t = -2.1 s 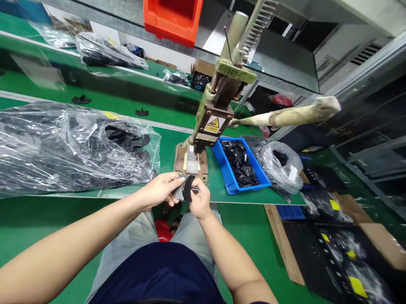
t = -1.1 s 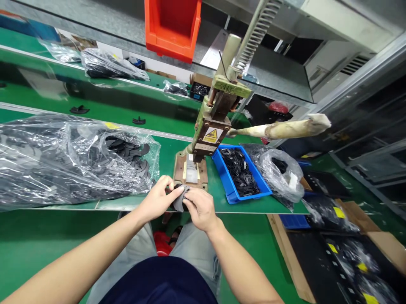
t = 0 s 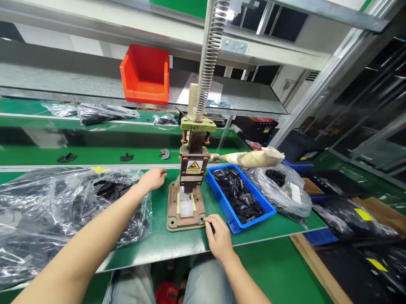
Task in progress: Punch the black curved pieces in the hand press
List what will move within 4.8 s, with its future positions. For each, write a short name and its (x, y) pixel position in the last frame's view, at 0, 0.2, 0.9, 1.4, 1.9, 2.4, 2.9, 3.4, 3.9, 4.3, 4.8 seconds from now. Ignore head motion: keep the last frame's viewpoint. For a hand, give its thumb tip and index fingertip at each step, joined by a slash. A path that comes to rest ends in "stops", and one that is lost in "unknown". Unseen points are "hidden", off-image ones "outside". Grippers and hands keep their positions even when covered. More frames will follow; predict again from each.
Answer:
tape-wrapped press lever: (251, 158) (251, 158) (251, 158) (251, 158) (251, 158) (251, 158) (251, 158) (251, 158) (242, 182) (223, 194) (224, 194)
small black clip: hidden hidden hidden (238, 194) (205, 223) (183, 251) (182, 257) (174, 205) (184, 196) hidden hidden
left hand: (165, 174)/(167, 174) (166, 206)/(169, 204) (164, 228)/(166, 221) (165, 227)/(165, 222) (181, 245)/(184, 231) (174, 249)/(177, 248) (173, 266)/(179, 255) (169, 211)/(172, 207) (177, 201)/(182, 200) (169, 195)/(171, 193) (141, 189)/(138, 182)
right hand: (208, 224)/(203, 222) (208, 224)/(203, 224) (234, 197)/(235, 190) (235, 194)/(237, 193) (210, 223)/(207, 223) (183, 254)/(183, 249) (189, 258)/(186, 253) (225, 197)/(227, 185) (234, 183)/(235, 188) (220, 219)/(221, 225) (222, 221)/(221, 222)

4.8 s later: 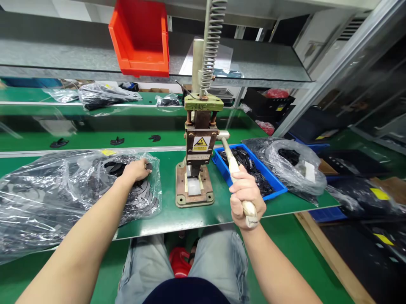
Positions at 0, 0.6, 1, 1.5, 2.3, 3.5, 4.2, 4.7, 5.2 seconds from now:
black curved piece: (148, 166) (166, 176) (170, 173) (183, 174) (187, 177) (190, 177) stops
black curved piece: hidden hidden hidden hidden hidden (146, 183) (147, 176) (150, 175) (153, 175)
left hand: (151, 170)/(148, 164) (164, 178)/(169, 171) (176, 175)/(171, 178) (190, 178)/(185, 175) (194, 177)/(188, 176) (147, 188)/(141, 185) (155, 178)/(146, 179) (156, 176)/(147, 178) (159, 178)/(152, 178)

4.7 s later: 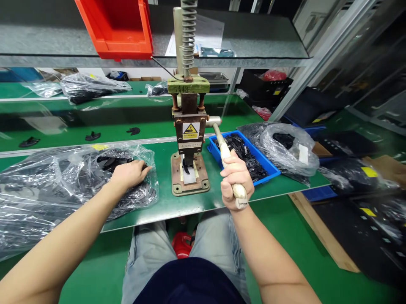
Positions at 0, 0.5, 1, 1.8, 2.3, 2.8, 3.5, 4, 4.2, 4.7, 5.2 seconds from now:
tape-wrapped press lever: (227, 157) (227, 156) (226, 157) (225, 156) (224, 155) (223, 155) (251, 102) (254, 105) stops
black curved piece: (185, 166) (185, 166) (185, 166) (185, 166) (185, 166) (185, 166) (180, 170) (174, 194) (173, 198) stops
black curved piece: (145, 167) (148, 167) (157, 171) (177, 165) (177, 165) (178, 166) (173, 173) (161, 194) (164, 200) (170, 203) (168, 203)
left hand: (151, 168)/(143, 170) (155, 169)/(148, 169) (164, 166)/(159, 172) (185, 164)/(180, 166) (185, 166)/(181, 165) (185, 167)/(183, 164) (182, 165)/(177, 169) (173, 189)/(170, 193) (171, 190)/(167, 189) (176, 196)/(168, 207) (176, 194)/(168, 205)
right hand: (222, 183)/(224, 183) (223, 183)/(224, 182) (224, 183)/(224, 182) (223, 182)/(224, 182) (223, 181)/(225, 181) (223, 181)/(226, 182) (242, 124)/(253, 95) (179, 195)/(179, 189) (181, 198)/(179, 196) (182, 202)/(182, 201) (182, 203)/(182, 200)

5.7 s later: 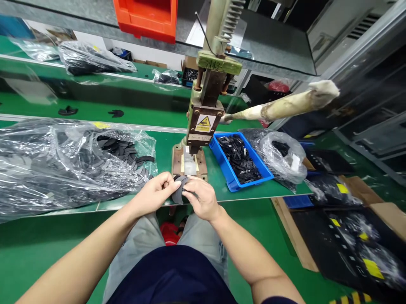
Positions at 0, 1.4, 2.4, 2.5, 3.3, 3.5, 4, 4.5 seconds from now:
black curved piece: (182, 188) (156, 118) stops
black curved piece: (178, 190) (154, 118) stops
small black clip: hidden hidden (251, 160) (248, 163) (200, 186) (190, 175) (194, 191) (191, 198)
left hand: (181, 182)/(170, 188) (170, 179)/(171, 175) (162, 187)/(163, 185) (162, 188)/(163, 185) (197, 188)/(194, 188) (188, 176)/(186, 185) (191, 188)/(188, 200) (186, 191)/(185, 202)
right hand: (186, 194)/(183, 192) (215, 181)/(212, 183) (248, 160)/(249, 158) (245, 163)/(246, 161) (206, 189)/(207, 186) (240, 168)/(242, 162) (200, 194)/(198, 190) (199, 198)/(197, 195)

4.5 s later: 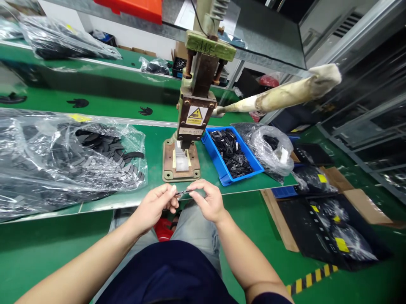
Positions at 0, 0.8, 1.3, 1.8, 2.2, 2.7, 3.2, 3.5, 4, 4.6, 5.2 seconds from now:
tape-wrapped press lever: (279, 97) (279, 97) (279, 97) (263, 122) (229, 150) stops
small black clip: (182, 193) (181, 198) (172, 163) (181, 152) hidden hidden hidden hidden hidden hidden hidden
black curved piece: hidden hidden hidden hidden hidden (140, 152) (173, 149) (182, 151) stops
left hand: (177, 187)/(176, 198) (177, 193)/(178, 196) (169, 166)/(171, 165) (174, 156)/(181, 156) (168, 153)/(173, 151) (139, 157)/(137, 151) (172, 147)/(165, 153) (182, 151)/(173, 154) (183, 151)/(173, 156) (185, 152)/(180, 153) (127, 161)/(127, 157)
right hand: (191, 193)/(188, 190) (189, 196)/(185, 194) (228, 155)/(233, 143) (267, 125)/(260, 128) (221, 178)/(224, 179) (222, 177)/(225, 177) stops

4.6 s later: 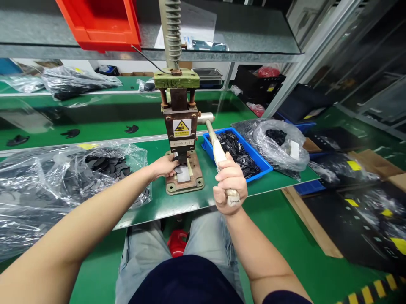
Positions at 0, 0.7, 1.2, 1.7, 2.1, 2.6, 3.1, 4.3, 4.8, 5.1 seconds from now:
tape-wrapped press lever: (220, 157) (221, 156) (220, 155) (220, 155) (220, 156) (220, 156) (220, 156) (224, 150) (250, 100) (250, 100)
black curved piece: (176, 165) (176, 165) (176, 165) (176, 165) (176, 165) (176, 165) (176, 165) (174, 166) (153, 192) (158, 211)
black curved piece: hidden (127, 176) (130, 172) (145, 160) (146, 161) (161, 168) (172, 164) (174, 166) (161, 184) (168, 198)
left hand: (185, 163)/(180, 164) (131, 180)/(132, 175) (131, 172)/(131, 170) (147, 155)/(143, 159) (147, 151)/(153, 162) (166, 159)/(162, 166) (178, 164)/(172, 165) (178, 161)/(174, 171) (162, 181)/(161, 191) (170, 194)/(169, 205)
right hand: (214, 188)/(220, 188) (213, 187)/(221, 186) (213, 187)/(220, 186) (213, 186)/(220, 186) (213, 187)/(220, 186) (213, 187)/(220, 186) (214, 187)/(221, 186) (218, 174)/(229, 166) (188, 180)/(190, 169) (173, 197)/(175, 195)

